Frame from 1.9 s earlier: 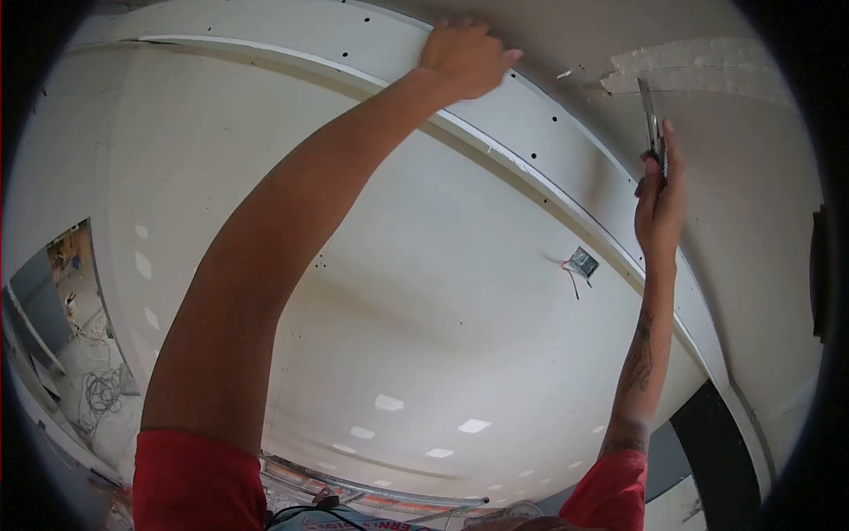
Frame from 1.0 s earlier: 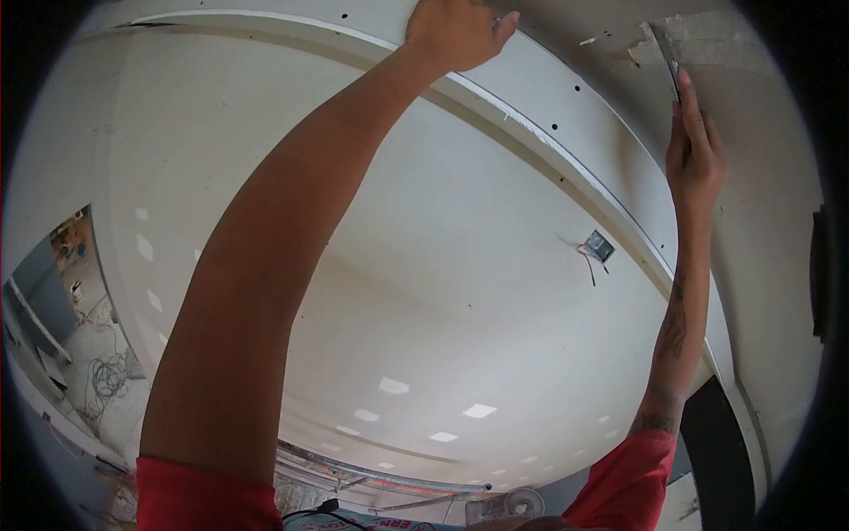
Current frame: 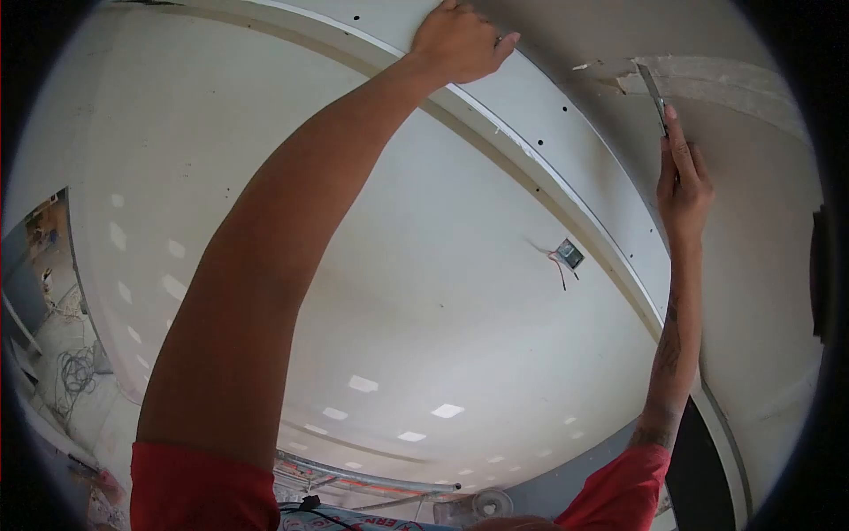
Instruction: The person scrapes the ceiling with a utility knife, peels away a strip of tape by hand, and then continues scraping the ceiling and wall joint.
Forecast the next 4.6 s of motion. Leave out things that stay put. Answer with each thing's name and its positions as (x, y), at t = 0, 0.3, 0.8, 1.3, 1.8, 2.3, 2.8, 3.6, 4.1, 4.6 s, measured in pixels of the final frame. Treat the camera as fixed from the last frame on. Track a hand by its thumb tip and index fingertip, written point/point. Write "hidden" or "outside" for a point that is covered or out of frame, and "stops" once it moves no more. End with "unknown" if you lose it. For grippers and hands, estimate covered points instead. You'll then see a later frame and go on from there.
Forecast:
utility knife: (662, 115) (659, 109) (637, 150) (663, 107) (667, 186) (664, 124) (650, 124) (638, 114) (629, 105) (636, 128)
left hand: (514, 37)/(487, 34) (511, 38)/(477, 37) (509, 33)/(479, 31) (511, 36)/(476, 38) (517, 25)/(483, 25) (510, 39)/(474, 42) (515, 39)/(494, 31) (510, 36)/(487, 27) (514, 40)/(486, 36) (647, 161)/(636, 128)
right hand: (660, 145)/(662, 111) (658, 135)/(662, 104) (653, 172)/(636, 144) (661, 142)/(664, 109) (661, 202)/(659, 167) (654, 147)/(665, 139) (653, 132)/(633, 145) (646, 116)/(617, 133) (639, 109)/(610, 132) (653, 140)/(620, 122)

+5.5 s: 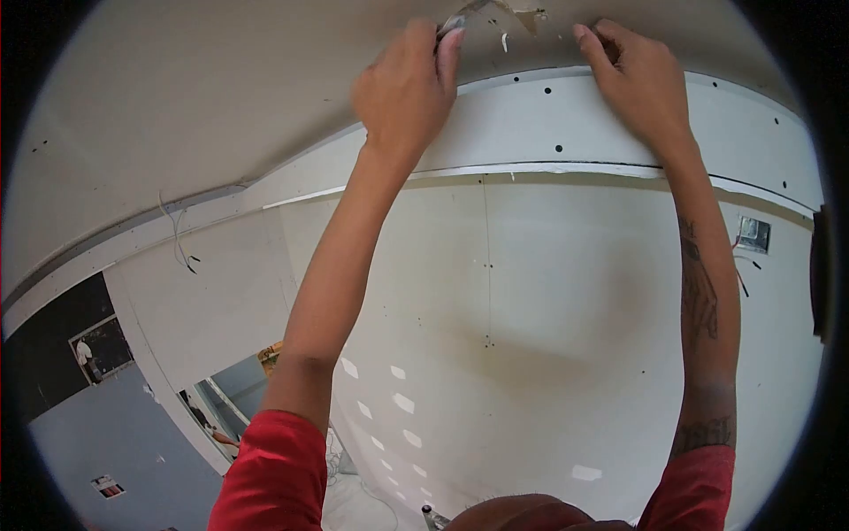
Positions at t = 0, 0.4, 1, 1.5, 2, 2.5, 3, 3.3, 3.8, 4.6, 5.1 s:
utility knife: (448, 27) (454, 19) (453, 15) (449, 24) (450, 18) (412, 89) (454, 28) (457, 28) (452, 29) (463, 31) (424, 89)
left hand: (455, 35)/(432, 44) (456, 26)/(435, 39) (450, 31)/(427, 46) (451, 34)/(429, 38) (453, 30)/(430, 40) (413, 89)/(398, 87) (452, 41)/(434, 48) (455, 43)/(439, 47) (452, 40)/(432, 44) (457, 44)/(433, 42) (417, 95)/(402, 91)
right hand: (578, 30)/(604, 53) (575, 37)/(605, 66) (571, 43)/(602, 69) (579, 49)/(596, 59) (579, 48)/(601, 65) (580, 47)/(595, 66) (578, 49)/(593, 66) (576, 49)/(593, 64) (577, 47)/(595, 66) (576, 42)/(602, 69) (581, 50)/(594, 67)

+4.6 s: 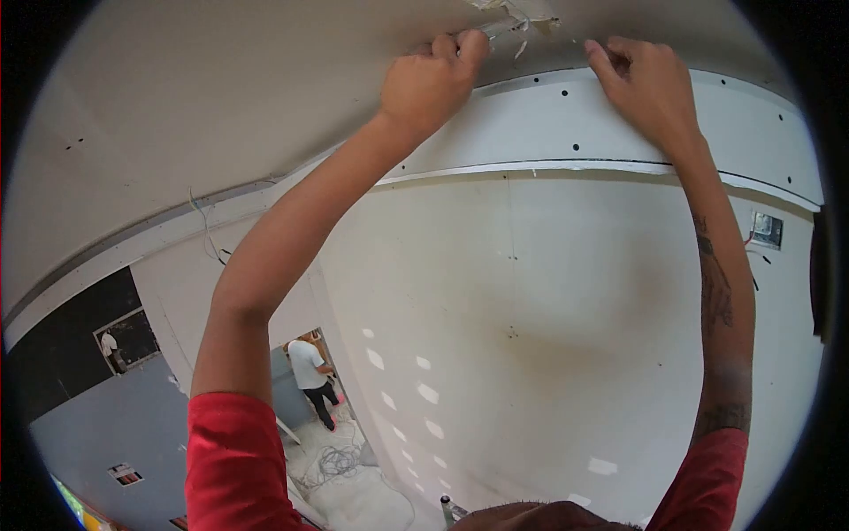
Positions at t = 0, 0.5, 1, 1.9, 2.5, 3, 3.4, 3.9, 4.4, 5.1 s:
utility knife: (486, 37) (452, 92) (419, 70) (404, 96) (398, 107) (404, 88) (537, 67) (540, 33) (626, 4) outside
strip of paper joint tape: (529, 13) (529, 13) (529, 13) (498, 154) hidden hidden hidden hidden hidden hidden
left hand: (481, 50)/(459, 48) (446, 97)/(432, 93) (420, 83)/(401, 88) (401, 108)/(385, 112) (396, 120)/(379, 127) (409, 96)/(393, 98) (543, 61)/(543, 58) (568, 43)/(554, 54) (478, 87)/(472, 101) (465, 95)/(474, 114)
right hand: (590, 47)/(616, 70) (595, 54)/(607, 69) (541, 59)/(549, 58) (530, 173)/(548, 199) (511, 46)/(509, 57) (554, 173)/(601, 180) (572, 143)/(535, 56) (584, 90)/(566, 33) (638, 35)/(653, 33) (555, 2)/(607, 24)

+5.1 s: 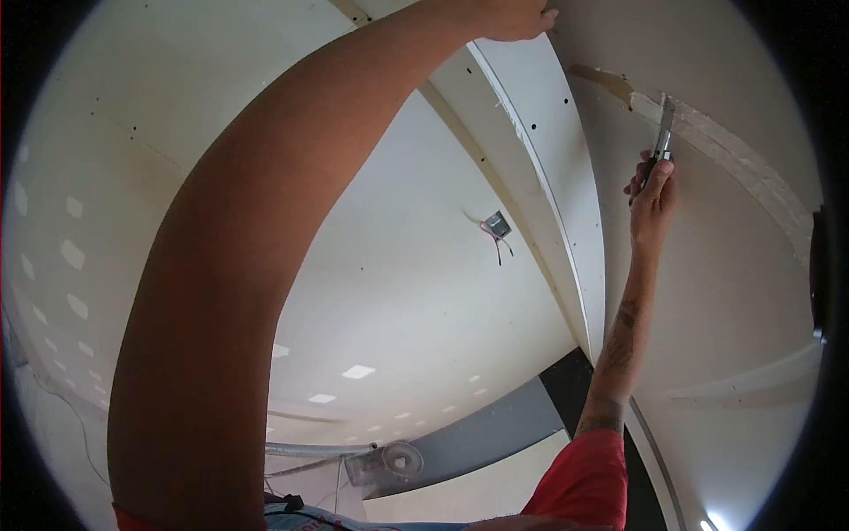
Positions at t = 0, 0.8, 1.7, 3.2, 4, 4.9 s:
utility knife: (661, 150) (659, 144) (629, 163) (659, 148) (651, 134) (657, 140)
right hand: (665, 160)/(638, 159) (665, 144)/(638, 175) (627, 169)/(610, 185) (648, 169)/(665, 144) (635, 150)/(658, 126) (639, 153)/(664, 136)

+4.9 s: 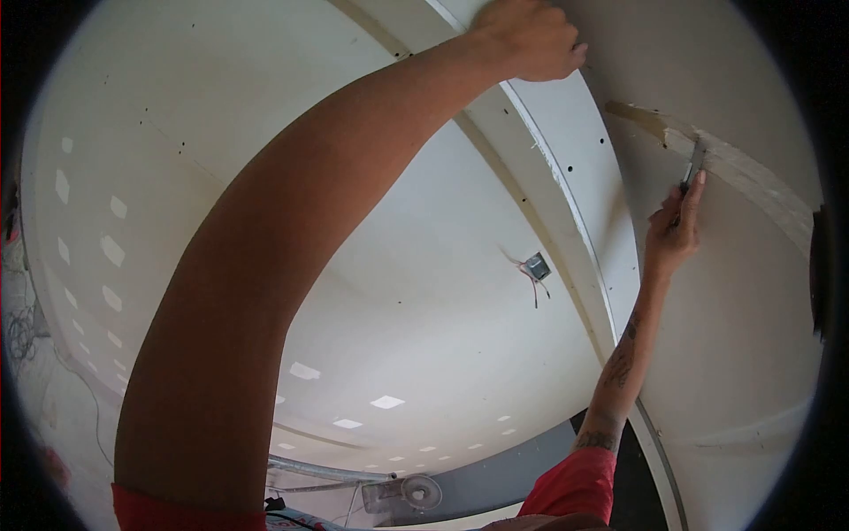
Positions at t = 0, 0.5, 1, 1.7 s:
utility knife: (690, 177) (696, 173) (665, 199) (708, 184)
left hand: (577, 48)/(532, 40) (577, 47)/(531, 47) (576, 46)/(530, 44) (560, 46)/(549, 44)
right hand: (673, 191)/(696, 172) (679, 188)/(701, 169) (665, 219)/(673, 192) (711, 204)/(713, 172)

